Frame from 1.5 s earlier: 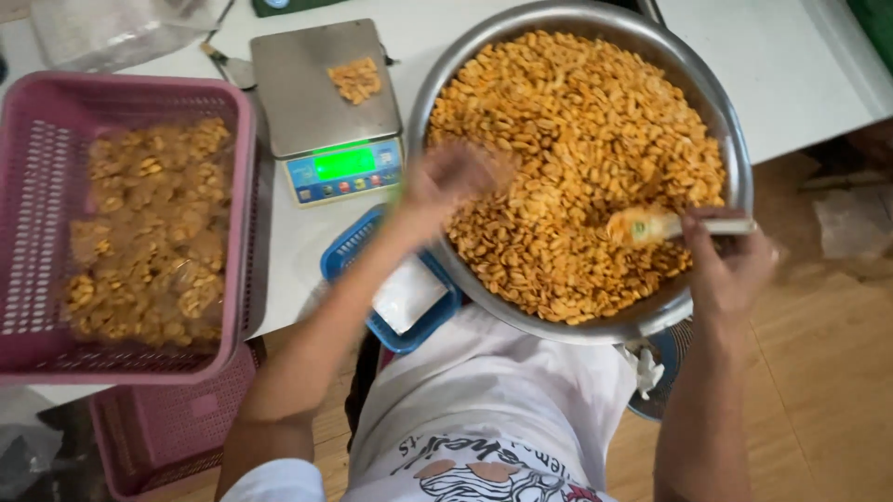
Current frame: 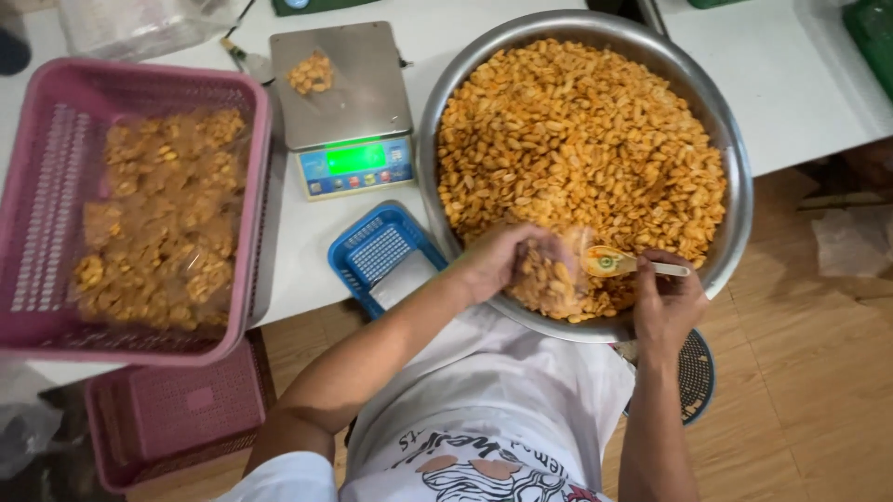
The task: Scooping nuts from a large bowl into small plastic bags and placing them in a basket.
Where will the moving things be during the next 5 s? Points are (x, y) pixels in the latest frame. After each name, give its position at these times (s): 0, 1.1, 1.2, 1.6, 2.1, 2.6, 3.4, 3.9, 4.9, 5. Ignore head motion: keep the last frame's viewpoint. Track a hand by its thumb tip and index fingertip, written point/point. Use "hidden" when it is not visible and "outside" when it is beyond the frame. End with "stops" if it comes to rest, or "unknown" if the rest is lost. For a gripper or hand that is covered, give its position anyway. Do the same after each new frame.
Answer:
white plastic spoon: (631, 264) (646, 233) (637, 241) (606, 256) (614, 224) (654, 217) (641, 252) (642, 256) (617, 257) (623, 256)
small clear bag of nuts: (310, 74) (310, 74) (310, 74) (310, 74) (310, 74) (310, 74) (310, 70) (175, 82) hidden hidden
small clear bag of nuts: hidden hidden hidden (479, 240) (547, 253) (570, 250) (378, 79) stops
small clear bag of nuts: hidden hidden hidden hidden hidden hidden hidden hidden (419, 221) (467, 238)
left hand: (545, 224)/(560, 239) (404, 266)/(394, 263) (397, 259)/(392, 259) (474, 251)/(481, 250) (553, 262)/(542, 255) (567, 268)/(574, 233) (355, 123)/(357, 73) (151, 75)/(152, 78) (421, 243)/(426, 229) (472, 244)/(474, 237)
right hand: (643, 259)/(649, 256) (663, 223)/(658, 223) (629, 236)/(624, 232) (598, 249)/(603, 245) (623, 218)/(620, 219) (674, 209)/(672, 204) (656, 241)/(659, 241) (657, 245)/(665, 244) (606, 257)/(607, 249) (613, 254)/(616, 247)

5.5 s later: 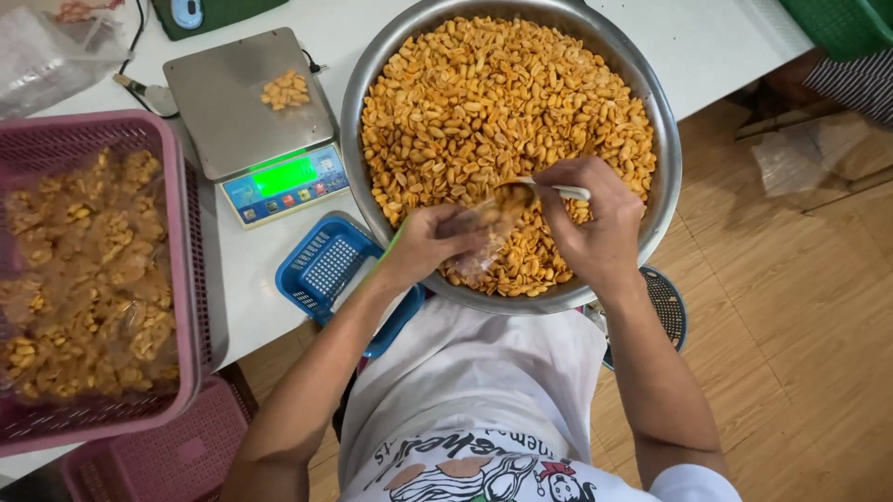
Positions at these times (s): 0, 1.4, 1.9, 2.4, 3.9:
white plastic spoon: (537, 188) (557, 217) (582, 198) (600, 187) (565, 212)
small clear bag of nuts: (286, 92) (286, 92) (434, 220) (488, 235) hidden
small clear bag of nuts: (481, 234) (195, 95) stops
left hand: (483, 243)/(480, 224) (279, 109)/(270, 103) (458, 256)/(436, 201) (475, 245)/(482, 231) (447, 245)/(442, 239)
right hand: (541, 186)/(537, 182) (568, 205)/(564, 203) (596, 186)/(596, 182) (619, 173)/(629, 170) (567, 199)/(571, 190)

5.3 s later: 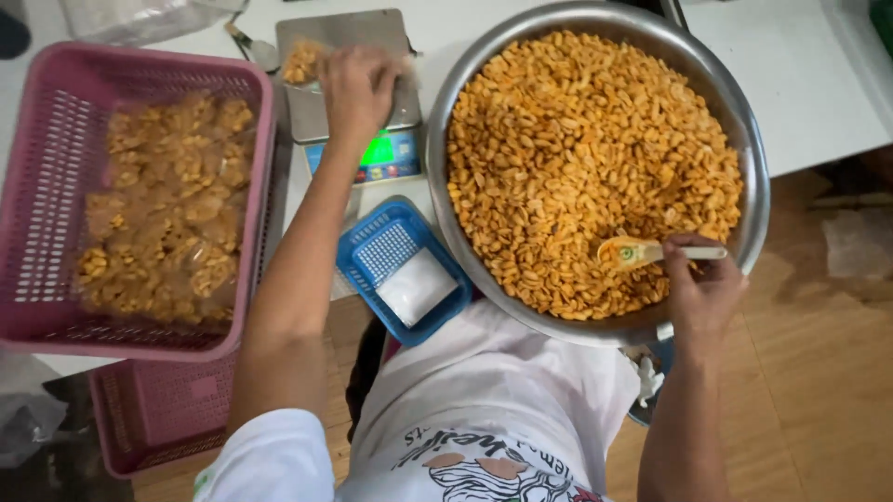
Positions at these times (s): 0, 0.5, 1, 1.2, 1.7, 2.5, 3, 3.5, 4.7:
white plastic spoon: (656, 252) (630, 252) (691, 243) (693, 238) (691, 255) (641, 262) (643, 238) (641, 217) (643, 262)
small clear bag of nuts: (301, 63) (316, 76) (572, 258) (590, 260) (224, 241) hidden hidden hidden hidden
small clear bag of nuts: hidden hidden hidden hidden hidden hidden (520, 238) (580, 245) hidden
left hand: (396, 66)/(391, 67) (282, 58)/(281, 54) (560, 298)/(577, 220) (565, 297)/(593, 222) (220, 257)/(223, 259) (390, 252)/(389, 248) (520, 251)/(516, 243) (573, 267)/(578, 228) (341, 93)/(343, 50)
right hand: (671, 245)/(672, 240) (641, 243)/(638, 242) (699, 229)/(708, 227) (702, 223)/(712, 223) (709, 245)/(715, 245) (639, 257)/(637, 251) (652, 223)/(659, 218) (655, 211)/(654, 210) (661, 256)/(662, 253)

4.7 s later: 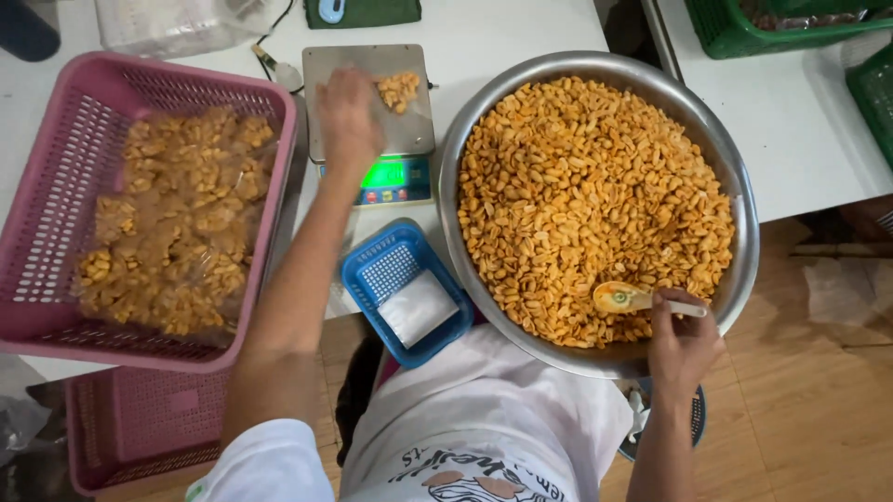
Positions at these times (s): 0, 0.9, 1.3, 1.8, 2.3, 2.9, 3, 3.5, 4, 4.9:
white plastic spoon: (645, 300) (638, 296) (638, 296) (651, 285) (630, 276) (673, 263) (656, 265) (660, 278) (695, 266) (643, 302)
small clear bag of nuts: (398, 91) (562, 291) hidden hidden hidden hidden hidden hidden hidden hidden
small clear bag of nuts: hidden hidden hidden hidden hidden (576, 281) (590, 284) (594, 281) (594, 281) (407, 94)
left hand: (361, 118)/(368, 79) (554, 273)/(574, 263) (401, 251)/(424, 259) (374, 273)/(369, 235) (396, 249)/(410, 252) (580, 283)/(574, 282) (594, 284)/(593, 275) (593, 307)/(603, 266) (573, 308)/(592, 268) (340, 101)/(337, 93)
right hand: (662, 296)/(662, 293) (658, 290)/(659, 287) (656, 292)/(654, 289) (669, 281)/(666, 275) (622, 271)/(621, 265) (676, 253)/(683, 249) (648, 262)/(650, 258) (672, 266)/(669, 275) (706, 256)/(716, 251) (658, 295)/(658, 293)

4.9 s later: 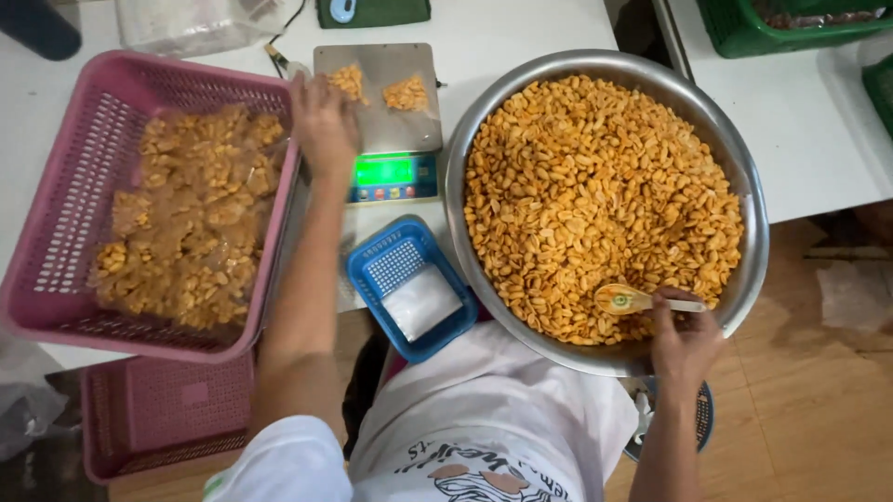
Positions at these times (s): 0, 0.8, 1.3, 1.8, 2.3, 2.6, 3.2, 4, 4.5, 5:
white plastic spoon: (645, 301) (643, 296) (644, 296) (641, 299) (641, 296) (641, 296) (636, 269) (652, 258) (677, 258) (704, 266)
small clear bag of nuts: (346, 82) (571, 293) (583, 320) (469, 191) (368, 78) stops
small clear bag of nuts: (406, 95) (406, 95) (406, 95) (406, 95) (397, 115) (191, 101) hidden hidden hidden hidden
small clear bag of nuts: hidden hidden hidden hidden hidden hidden hidden (570, 277) (587, 285) (564, 237)
left hand: (345, 101)/(342, 93) (570, 282)/(583, 260) (589, 278)/(588, 295) (399, 50)/(407, 33) (377, 91)/(379, 80) (202, 108)/(187, 100) (413, 276)/(406, 274) (564, 289)/(563, 281) (580, 305)/(591, 267) (564, 237)/(572, 241)
right hand: (660, 295)/(661, 292) (662, 293)/(663, 285) (660, 290)/(661, 285) (657, 292)/(662, 290) (658, 292)/(661, 288) (657, 289)/(661, 286) (624, 268)/(624, 263) (661, 250)/(661, 248) (684, 249)/(687, 245) (730, 258)/(731, 257)

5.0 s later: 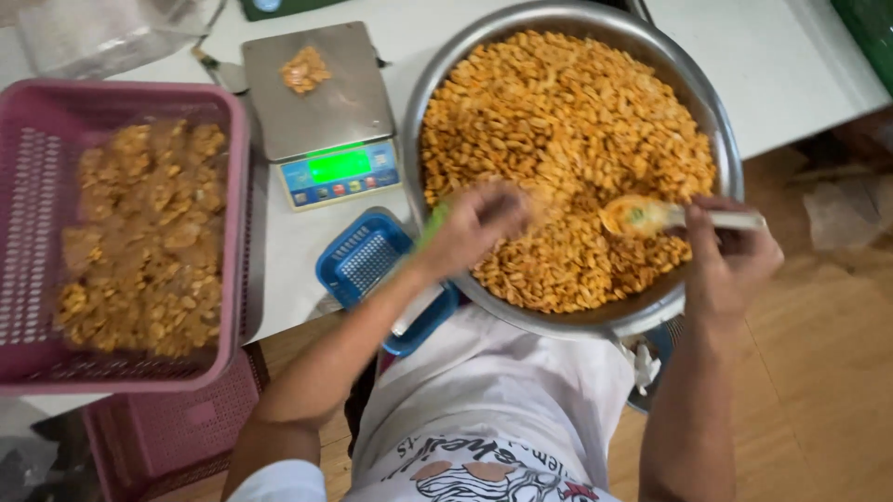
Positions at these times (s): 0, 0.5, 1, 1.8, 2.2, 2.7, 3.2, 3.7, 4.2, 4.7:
white plastic spoon: (673, 216) (627, 250) (636, 253) (603, 234) (599, 244) (588, 221) (638, 207) (650, 217) (613, 248) (612, 256)
small clear bag of nuts: (304, 70) (287, 68) (177, 132) hidden hidden hidden hidden hidden hidden hidden
small clear bag of nuts: (525, 209) (354, 77) (354, 77) (354, 77) (354, 77) (354, 77) (354, 77) (354, 77) (358, 83) (492, 228)
small clear bag of nuts: hidden hidden hidden hidden (453, 234) (535, 247) (548, 247) (420, 123) (275, 70) (275, 70)
left hand: (524, 209)/(534, 212) (342, 118)/(329, 64) (112, 110)/(118, 97) (382, 264)/(386, 263) (448, 250)/(454, 240) (532, 259)/(534, 238) (545, 265)/(554, 228) (369, 112)/(412, 108) (344, 85)/(341, 86) (495, 220)/(480, 203)
right hand: (697, 205)/(699, 203) (638, 240)/(642, 238) (646, 244)/(654, 238) (596, 234)/(595, 227) (606, 232)/(607, 227) (590, 219)/(586, 214) (649, 194)/(649, 187) (666, 207)/(667, 204) (626, 240)/(630, 237) (628, 248)/(629, 242)

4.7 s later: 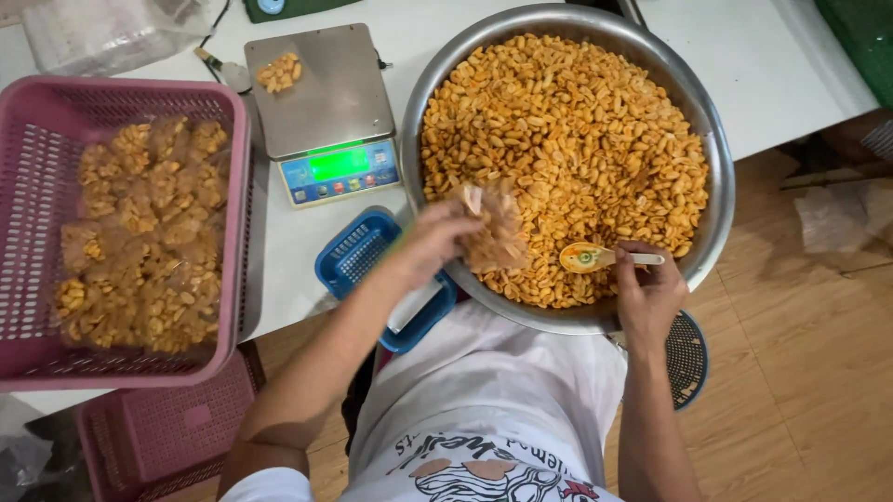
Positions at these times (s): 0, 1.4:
left hand: (494, 222)/(479, 206) (140, 326)/(145, 377)

